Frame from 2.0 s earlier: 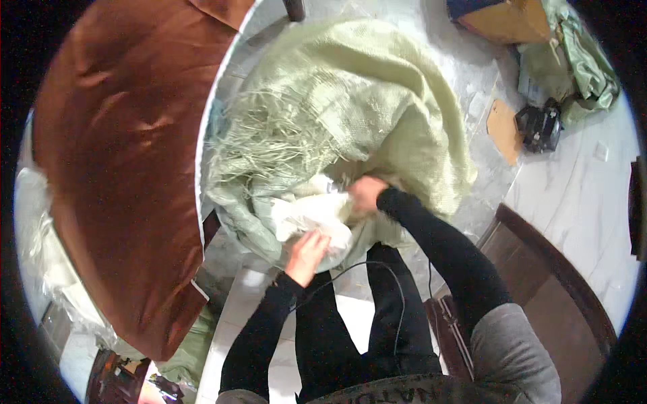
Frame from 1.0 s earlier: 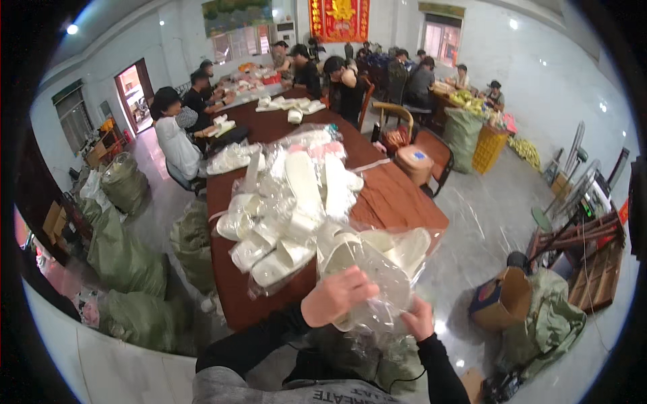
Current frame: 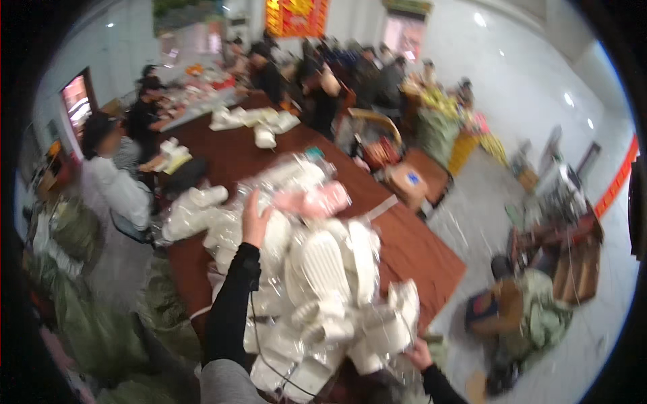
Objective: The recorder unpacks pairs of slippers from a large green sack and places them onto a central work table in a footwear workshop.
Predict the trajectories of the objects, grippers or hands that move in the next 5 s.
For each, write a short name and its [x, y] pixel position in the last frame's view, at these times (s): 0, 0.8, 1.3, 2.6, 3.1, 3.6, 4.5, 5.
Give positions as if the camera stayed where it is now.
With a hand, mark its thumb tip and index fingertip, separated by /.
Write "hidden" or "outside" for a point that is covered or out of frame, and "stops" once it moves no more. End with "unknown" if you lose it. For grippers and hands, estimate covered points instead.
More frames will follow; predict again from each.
large green woven sack: [419, 391] [419, 391] [419, 391] [419, 391] [419, 391] [418, 378] [402, 381] [417, 371]
bunch of bagged white slippers: [384, 328] [384, 323] [385, 308] [268, 214] stops
left hand: [269, 208]/[258, 189] [366, 364]/[362, 352] [377, 337]/[365, 328] [245, 219]/[245, 218] [273, 285]/[270, 272] outside/[427, 402] [366, 359]/[374, 355] [413, 398]/[414, 395]
right hand: [401, 350]/[401, 341] [392, 339]/[390, 336] [392, 326]/[395, 317] [366, 311]/[358, 302] [462, 351]/[454, 340] [511, 402]/[510, 391] [494, 392]/[492, 386] [506, 375]/[509, 366]

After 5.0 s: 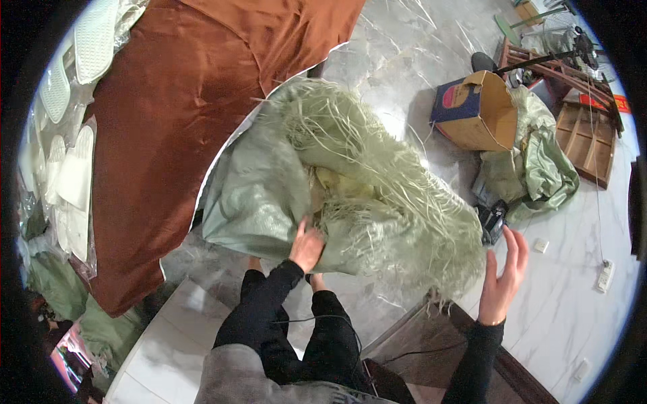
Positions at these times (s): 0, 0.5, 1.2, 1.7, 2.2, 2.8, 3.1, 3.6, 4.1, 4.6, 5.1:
large green woven sack: [339, 187] [363, 191] [322, 181] [335, 184] [341, 187] [341, 193] [342, 198] [198, 264] hidden [121, 244] [121, 244]
bundle of bagged white slippers: hidden hidden [339, 208] [339, 208] [347, 205] [324, 242] [328, 278] [337, 298] [76, 165] [124, 119] [124, 117]
left hand: [318, 240]/[321, 233] [274, 242]/[278, 232] [321, 195]/[323, 180] [319, 199]/[323, 188] [328, 190]/[330, 179] [300, 287]/[308, 259] [299, 370]/[308, 337] outside/[251, 353] unknown
right hand: [491, 260]/[501, 237] [355, 249]/[353, 245] [355, 214]/[363, 191] [373, 230]/[379, 211] [375, 230]/[382, 214] [376, 257]/[384, 240] [360, 266]/[357, 248] [391, 380]/[428, 325] unknown

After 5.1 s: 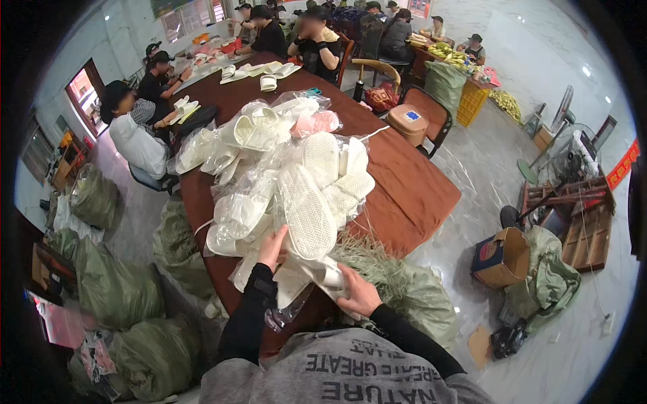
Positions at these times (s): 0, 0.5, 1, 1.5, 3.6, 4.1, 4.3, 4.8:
large green woven sack: [404, 298] [404, 298] [404, 298] [396, 294] [418, 327] [422, 325] [418, 328] [433, 329]
bundle of bagged white slippers: [311, 232] [307, 246] [275, 185] [290, 198] stops
left hand: [279, 229]/[285, 232] [274, 255]/[263, 238] [276, 215]/[256, 195] [282, 216]/[271, 199] [406, 374]/[407, 368] [412, 330]/[413, 329] [402, 345]/[402, 343] [414, 339]/[416, 333]
right hand: [341, 300]/[341, 265] [327, 278]/[319, 260] [278, 194]/[280, 177] [374, 280]/[380, 269] [417, 330]/[416, 324] [451, 356]/[451, 357] [461, 352]/[461, 354] [466, 354]/[465, 354]

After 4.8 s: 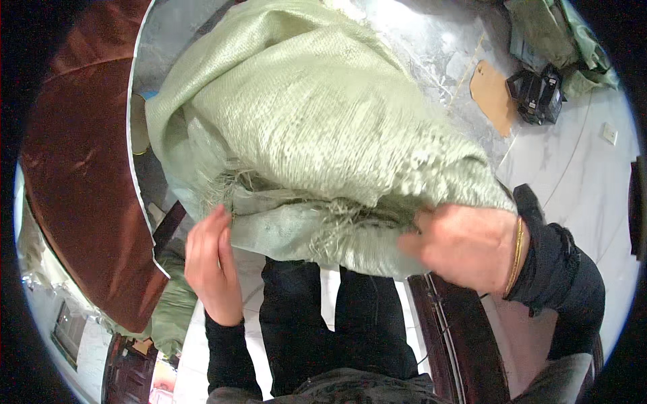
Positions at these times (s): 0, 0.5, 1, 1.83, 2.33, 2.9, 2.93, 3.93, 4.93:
large green woven sack: [323, 136] [325, 131] [343, 123] [351, 127] [236, 176] [195, 179] [190, 172] [210, 172] [264, 164]
left hand: [236, 228]/[235, 210] [321, 200]/[320, 187] [333, 199]/[332, 185] [335, 219]/[333, 201] [258, 295]/[254, 255] unknown
right hand: [436, 248]/[433, 242] [436, 254]/[428, 245] [450, 266]/[426, 259] [462, 301]/[447, 290] [469, 271]/[461, 149] [321, 325]/[330, 262] [314, 320]/[322, 266] [315, 310]/[336, 294] [258, 257]/[258, 245]

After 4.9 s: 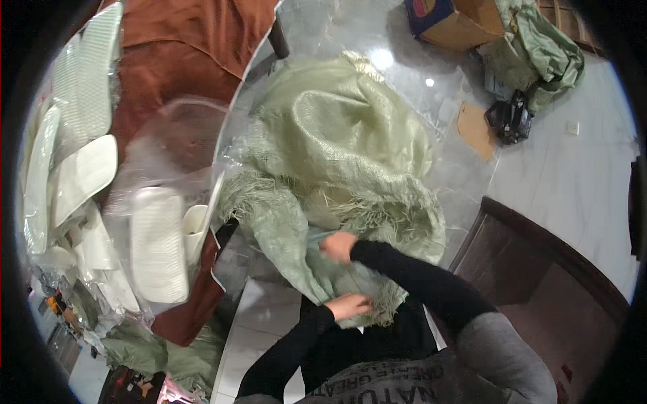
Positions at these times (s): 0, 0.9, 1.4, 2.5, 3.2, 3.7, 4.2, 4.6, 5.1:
large green woven sack: [334, 182] [340, 161] [309, 148] [314, 154] stops
bagged pair of white slippers: hidden [278, 208] [329, 255] [298, 246] [304, 276] [214, 335] hidden [32, 180] hidden
bunch of bagged white slippers: hidden hidden hidden hidden [358, 226] [477, 191] [256, 115] [154, 138] [97, 139]
left hand: [370, 310]/[369, 302] [248, 209]/[247, 202] [298, 242]/[297, 225] [272, 246]/[266, 228] [270, 285]/[267, 262] [187, 375]/[164, 353] unknown
right hand: [327, 255]/[324, 248] [336, 203]/[342, 196] [298, 157]/[291, 157] [311, 197]/[313, 189] [376, 244]/[378, 243] [567, 274]/[569, 261] unknown

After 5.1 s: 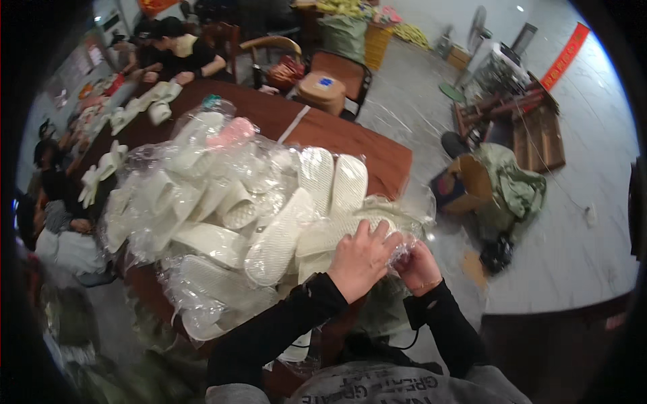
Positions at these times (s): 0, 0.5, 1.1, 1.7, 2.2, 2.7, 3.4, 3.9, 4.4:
large green woven sack: [398, 286] [398, 286] [402, 274] [405, 261] [406, 291] [410, 288] [403, 282] [424, 279] [392, 277]
bunch of bagged white slippers: [359, 242] [351, 252] [355, 282] [172, 196] [162, 187] [199, 193] [199, 193] [199, 193] hidden
left hand: [387, 267]/[398, 237] [312, 242]/[308, 227] [336, 283]/[337, 272] [127, 184]/[129, 178] [142, 217]/[140, 219] [129, 217]/[127, 212] [383, 289]/[383, 287] [448, 239]/[443, 229] [393, 308]/[394, 304]
right hand: [407, 238]/[402, 238] [399, 225]/[399, 225] [353, 229]/[354, 232] [431, 243]/[430, 249] [438, 274]/[438, 280] [449, 270]/[445, 274] [514, 294]/[512, 294] [466, 294]/[467, 282] [411, 304]/[409, 300]

